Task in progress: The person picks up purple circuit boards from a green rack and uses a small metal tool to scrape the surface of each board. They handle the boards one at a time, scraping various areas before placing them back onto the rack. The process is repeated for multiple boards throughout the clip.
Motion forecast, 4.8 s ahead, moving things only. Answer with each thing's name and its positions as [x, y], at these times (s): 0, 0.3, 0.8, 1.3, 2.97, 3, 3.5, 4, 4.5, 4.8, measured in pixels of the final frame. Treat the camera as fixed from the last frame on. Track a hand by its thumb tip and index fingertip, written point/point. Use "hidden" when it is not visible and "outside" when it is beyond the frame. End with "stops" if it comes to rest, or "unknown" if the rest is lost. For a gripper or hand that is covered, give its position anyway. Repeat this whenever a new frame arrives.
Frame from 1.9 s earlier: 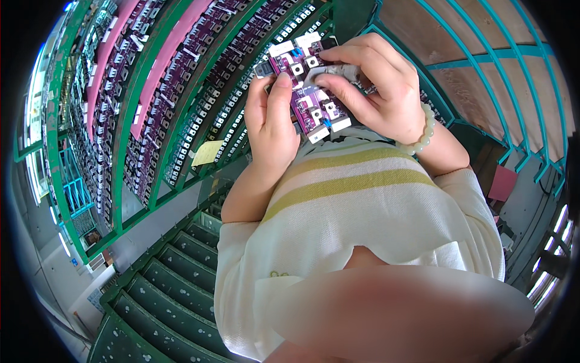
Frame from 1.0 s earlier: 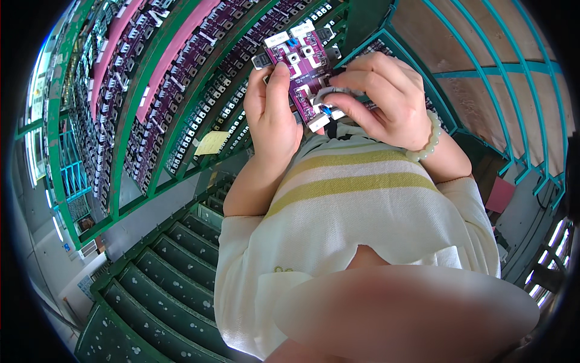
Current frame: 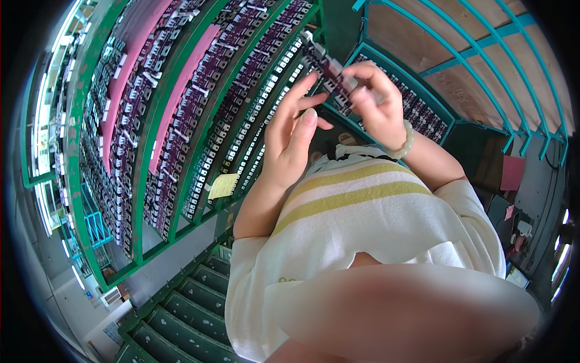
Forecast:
purple circuit board: [330, 73] [322, 78] [308, 98] [323, 105] [323, 102] [324, 102] [332, 102] [316, 95] [313, 92] [302, 89]
small metal scraper blade: [371, 94] [367, 96] [372, 84] [377, 77] [369, 71] [370, 71] [376, 69] [383, 98] [383, 97] [374, 96]
left hand: [312, 113]/[307, 76] [281, 103]/[276, 78] [266, 103]/[283, 96] [283, 109]/[291, 96] [318, 97]/[312, 89] [321, 100]/[314, 89] [341, 136]/[318, 83] [329, 129]/[299, 79] [325, 124]/[291, 77] [316, 119]/[287, 78]
right hand: [352, 91]/[343, 76] [373, 69]/[342, 76] [358, 71]/[331, 73] [356, 69]/[339, 70] [350, 66]/[342, 74] [351, 66]/[343, 74] [360, 63]/[349, 73] [365, 84]/[352, 94] [361, 93]/[354, 107] [352, 89]/[346, 108]

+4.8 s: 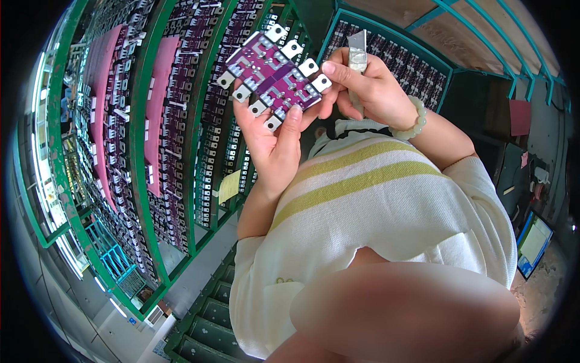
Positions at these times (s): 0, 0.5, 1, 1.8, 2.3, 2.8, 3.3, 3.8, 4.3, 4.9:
purple circuit board: [274, 78] [261, 85] [253, 89] [252, 94] [268, 97] [270, 99] [275, 90] [280, 80] [289, 69] [291, 70]
small metal scraper blade: [357, 65] [341, 67] [338, 77] [334, 85] [336, 43] [345, 45] [348, 38] [341, 36] [348, 37] [355, 35]
left hand: [298, 107]/[254, 71] [293, 109]/[234, 80] [289, 107]/[229, 87] [285, 109]/[243, 100] [297, 120]/[249, 95] [298, 120]/[244, 95] [302, 114]/[249, 86] [304, 106]/[256, 77] [307, 100]/[268, 70] [294, 93]/[249, 62]
right hand: [329, 64]/[328, 86] [314, 70]/[313, 89] [307, 81]/[310, 89] [306, 85]/[306, 92] [302, 55]/[294, 59] [316, 57]/[296, 53] [322, 51]/[302, 47] [316, 38]/[303, 42] [324, 31]/[310, 34] [329, 33]/[314, 35]

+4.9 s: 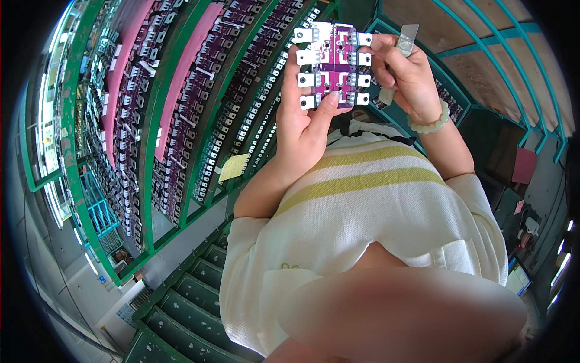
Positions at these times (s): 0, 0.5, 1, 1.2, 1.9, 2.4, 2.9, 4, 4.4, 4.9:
purple circuit board: [333, 67] [250, 73] [36, 137] [70, 58] [77, 56] [71, 69] [70, 72] [51, 93] [40, 107] [40, 107]
small metal scraper blade: [401, 53] [371, 28] [305, 31] [303, 47] [359, 30] [356, 32] [352, 40] hidden hidden hidden
left hand: [333, 91]/[295, 48] [248, 109]/[204, 74] [33, 158]/[27, 152] unknown
right hand: [378, 43]/[363, 40] [339, 27]/[317, 18] [280, 28]/[262, 40] [278, 37]/[262, 48] [341, 17]/[328, 21] [340, 19]/[330, 23] [337, 26]/[327, 29] unknown

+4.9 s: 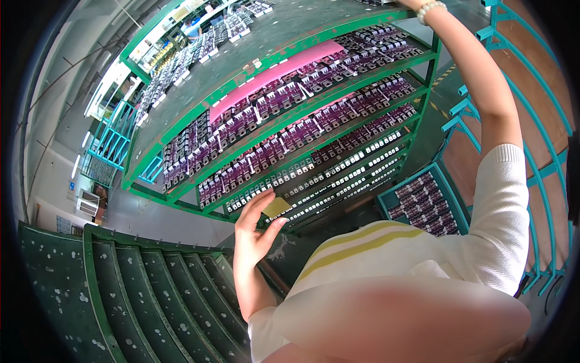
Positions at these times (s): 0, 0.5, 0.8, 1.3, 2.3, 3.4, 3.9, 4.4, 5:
purple circuit board: hidden [335, 142] [355, 160] [380, 178] [398, 181] [392, 186] [389, 186] [394, 191] [399, 184]
small metal scraper blade: hidden [371, 168] [403, 182] [431, 170] [420, 191] [415, 173] [419, 175] [430, 184] [434, 205]
left hand: [285, 219]/[274, 194] [314, 159]/[322, 137] [330, 156]/[349, 145] [366, 157]/[384, 158] [396, 165]/[401, 167] [387, 171]/[393, 171] [383, 171]/[387, 170] [394, 183]/[397, 174] [390, 177]/[405, 160]
right hand: outside [345, 178]/[362, 121] [374, 196]/[387, 145] [430, 165]/[421, 157] [422, 197]/[427, 187] [411, 177]/[418, 169] [417, 177]/[422, 170] [419, 181]/[411, 181] [421, 193]/[421, 186]

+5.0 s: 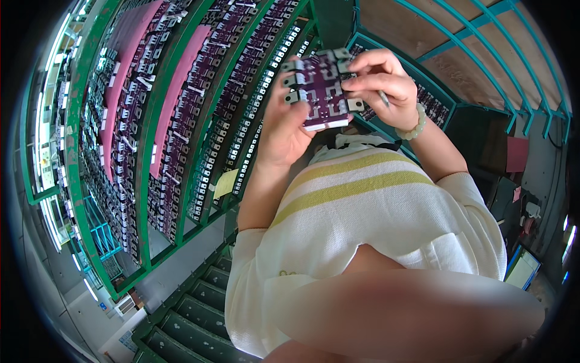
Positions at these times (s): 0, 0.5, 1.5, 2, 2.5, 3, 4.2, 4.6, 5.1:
purple circuit board: [322, 89] [311, 82] [332, 88] [327, 90] [326, 93] [327, 87] [342, 93] stops
small metal scraper blade: [382, 96] [382, 77] [395, 73] [392, 73] [392, 76] [379, 85] [394, 78] [392, 74] [391, 68]
left hand: [298, 99]/[308, 61] [321, 107]/[269, 54] [330, 108]/[296, 56] [328, 109]/[290, 61] [329, 111]/[291, 62] [321, 99]/[292, 61] [301, 93]/[311, 101] [304, 92]/[318, 104] [333, 110]/[334, 99]
right hand: [355, 87]/[348, 82] [352, 79]/[342, 82] [362, 77]/[350, 43] [351, 82]/[342, 46] [352, 82]/[344, 50] [348, 93]/[342, 82] [359, 95]/[357, 84] [360, 92]/[356, 82] [363, 87]/[353, 69]

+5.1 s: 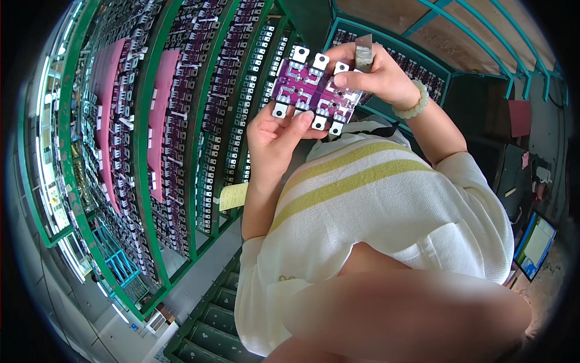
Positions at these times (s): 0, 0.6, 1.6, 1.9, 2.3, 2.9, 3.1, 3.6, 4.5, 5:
purple circuit board: [316, 93] [302, 86] [308, 98] [308, 96] [304, 100] [306, 105] [308, 105] [308, 105] [287, 88] [284, 91]
small metal scraper blade: [363, 56] [371, 60] [357, 60] [358, 60] [353, 62] [353, 66] [352, 66] [354, 66] [352, 69] [348, 74]
left hand: [308, 113]/[309, 100] [302, 112]/[302, 95] [292, 87]/[287, 78] [289, 87]/[287, 76] unknown
right hand: [336, 83]/[322, 66] [337, 83]/[324, 63] [329, 73]/[313, 59] [329, 73]/[314, 58] [324, 77]/[309, 60] [327, 80]/[310, 64] [328, 79]/[310, 65] [328, 76]/[308, 64] [334, 72]/[321, 85] [333, 74]/[334, 90]

